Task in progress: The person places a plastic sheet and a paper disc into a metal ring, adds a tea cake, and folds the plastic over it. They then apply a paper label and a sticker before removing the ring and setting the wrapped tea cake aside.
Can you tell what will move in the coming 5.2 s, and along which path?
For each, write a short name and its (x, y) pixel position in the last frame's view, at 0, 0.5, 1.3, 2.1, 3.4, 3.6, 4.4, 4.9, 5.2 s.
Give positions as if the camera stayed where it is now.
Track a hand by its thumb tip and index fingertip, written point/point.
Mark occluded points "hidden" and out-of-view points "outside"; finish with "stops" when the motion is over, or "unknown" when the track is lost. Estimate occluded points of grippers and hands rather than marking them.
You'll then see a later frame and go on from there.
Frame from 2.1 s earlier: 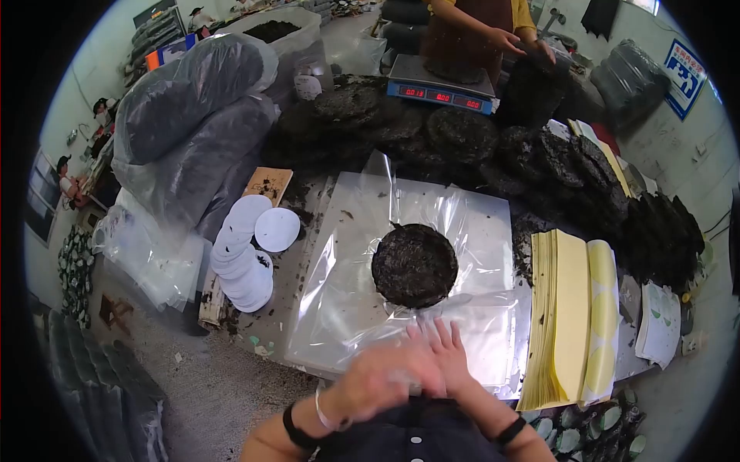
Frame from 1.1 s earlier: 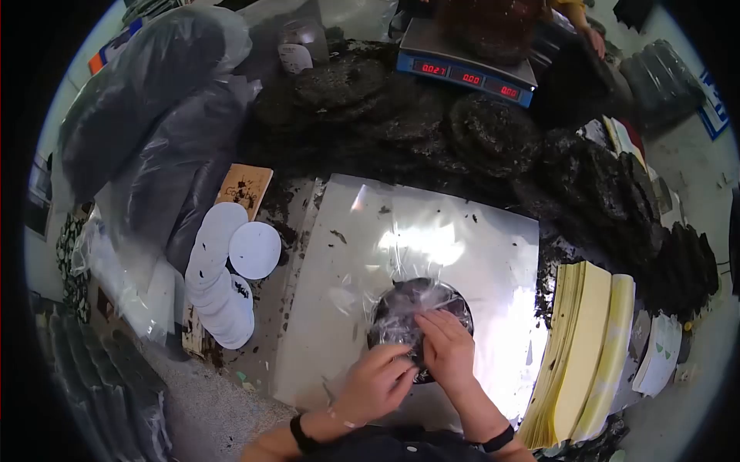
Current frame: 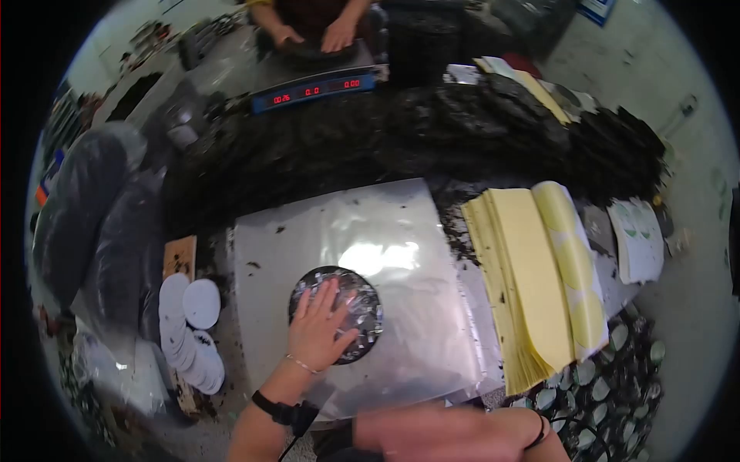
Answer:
metal ring mold: (336, 315) (336, 315) (336, 315) (336, 315) (525, 431) (552, 401) (505, 363) (356, 313) (356, 313)
dark round tea cake: (335, 314) (349, 322) (341, 321) (284, 305) hidden hidden hidden hidden hidden
clear plastic sheet: (341, 312) (346, 315) (344, 313) (304, 311) hidden hidden hidden hidden hidden
round green and white sticker: hidden (596, 322) (636, 325) (315, 313) hidden hidden hidden hidden hidden
left hand: (353, 330)/(349, 295) (343, 328)/(354, 302) (357, 336)/(359, 305) (331, 356)/(331, 332) (444, 366)/(438, 361) (433, 356)/(435, 349) (403, 336)/(412, 326) (439, 375)/(447, 348) (324, 419)/(304, 398)
right hand: (417, 424)/(392, 383) (553, 355)/(562, 341) (646, 338)/(639, 333) (319, 318)/(304, 285) (554, 410)/(504, 416) (549, 401)/(523, 394) (477, 414)/(481, 408) (387, 451)/(367, 442) (437, 393)/(430, 373)

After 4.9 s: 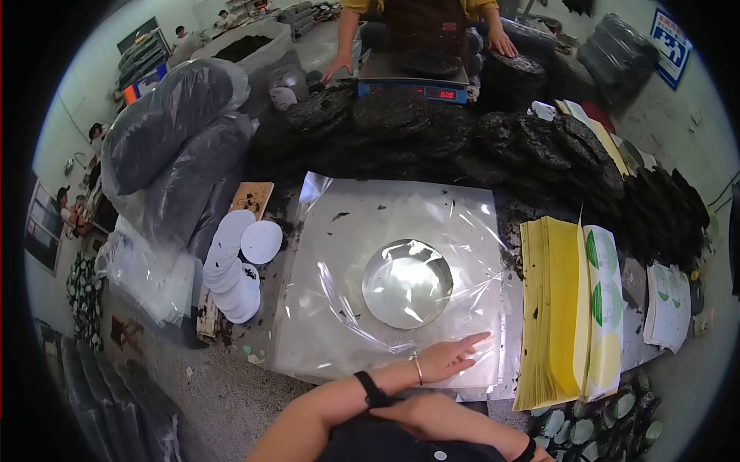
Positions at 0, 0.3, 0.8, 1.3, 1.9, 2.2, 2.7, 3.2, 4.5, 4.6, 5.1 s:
white paper disc: (261, 241) (261, 241) (263, 238) (253, 217) hidden hidden hidden hidden hidden hidden hidden
dark round tea cake: (391, 112) (391, 112) (391, 112) (389, 112) (398, 268) (405, 271) (398, 257) (388, 255) hidden hidden hidden
dark round tea cake: hidden hidden hidden hidden (391, 116) (391, 116) (391, 116) (384, 130) (407, 285) stops
left hand: (464, 360)/(479, 336) (342, 373)/(333, 346) (277, 252)/(274, 254) (255, 228)/(259, 212) (369, 287)/(356, 261) (395, 319)/(398, 255) (401, 285)/(400, 253) (320, 238)/(323, 219) (433, 312)/(437, 274) stops
right hand: (395, 413)/(380, 397) (456, 378)/(456, 356) (448, 159)/(444, 144) (405, 134)/(391, 113) (437, 312)/(415, 290) (417, 316)/(414, 266) (408, 275)/(408, 245) (410, 164)/(392, 144) (454, 288)/(461, 264) (496, 249)/(510, 237) (485, 349)/(491, 336)

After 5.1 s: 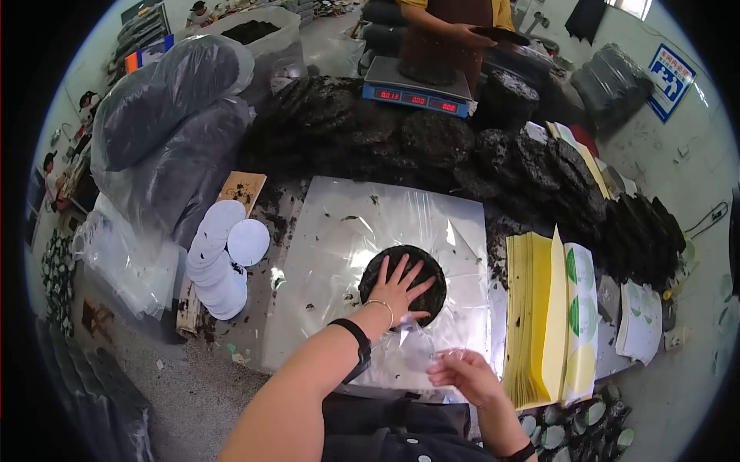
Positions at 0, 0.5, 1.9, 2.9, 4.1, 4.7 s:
metal ring mold: (404, 288) (404, 288) (404, 288) (404, 288) (404, 288) (499, 446)
clear plastic sheet: (393, 289) (382, 290) (394, 309) (382, 298) (403, 321) (451, 329)
dark round tea cake: (402, 286) (401, 284) (409, 276) (412, 285) (391, 292) (462, 335)
round green and white sticker: (582, 303) (582, 303) (582, 303) (635, 332) (391, 285) (463, 337)
left hand: (425, 314)/(432, 280) (383, 383)/(359, 349) (399, 294)/(414, 262) (416, 309)/(420, 270) (373, 260)/(376, 251) (445, 323)/(435, 305)
right hand: (481, 352)/(484, 341) (413, 314)/(464, 264) (406, 282)/(417, 250) (632, 352)/(626, 350) (368, 322)/(363, 285) (477, 417)/(453, 430)

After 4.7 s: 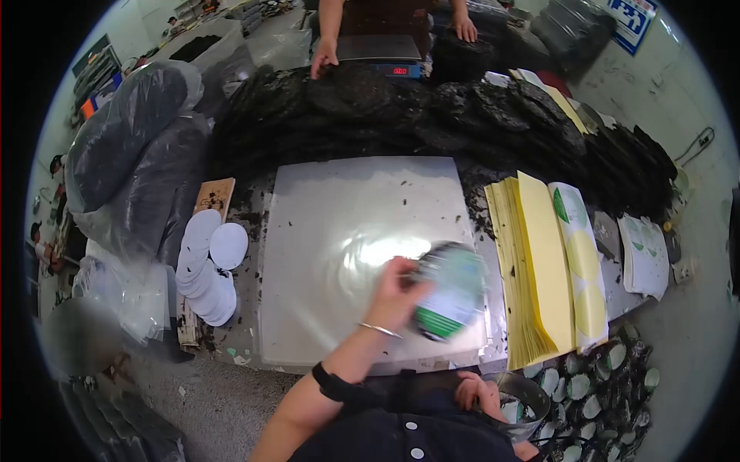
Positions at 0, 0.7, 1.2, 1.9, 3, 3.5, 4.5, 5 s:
metal ring mold: (515, 407) (561, 348) (506, 273) (377, 254) stops
white paper disc: (228, 246) (228, 246) (228, 246) (228, 246) (227, 226) (377, 240) hidden hidden
dark round tea cake: hidden hidden hidden hidden (344, 89) (420, 124) (378, 255) (374, 238)
left hand: (426, 283)/(413, 265) (471, 325)/(465, 320) (410, 262)/(407, 236) (362, 320)/(357, 309) (219, 234)/(218, 239) (383, 267)/(378, 254) (368, 285)/(366, 236) (374, 237)/(369, 202)
right hand: (483, 379)/(462, 396) (578, 351)/(560, 342) (472, 307)/(470, 295) (425, 336)/(415, 313) (352, 110)/(344, 88) (454, 186)/(437, 146) (385, 281)/(377, 237) (378, 135)/(370, 104)

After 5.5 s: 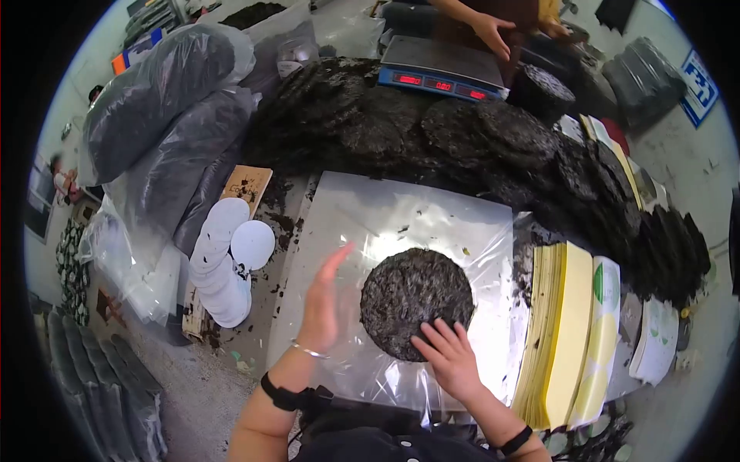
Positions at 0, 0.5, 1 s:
left hand: (338, 280)/(350, 247) (434, 328)/(448, 290) (435, 337)/(441, 298)
right hand: (436, 354)/(416, 337) (434, 343)/(441, 327) (455, 341)/(462, 318)

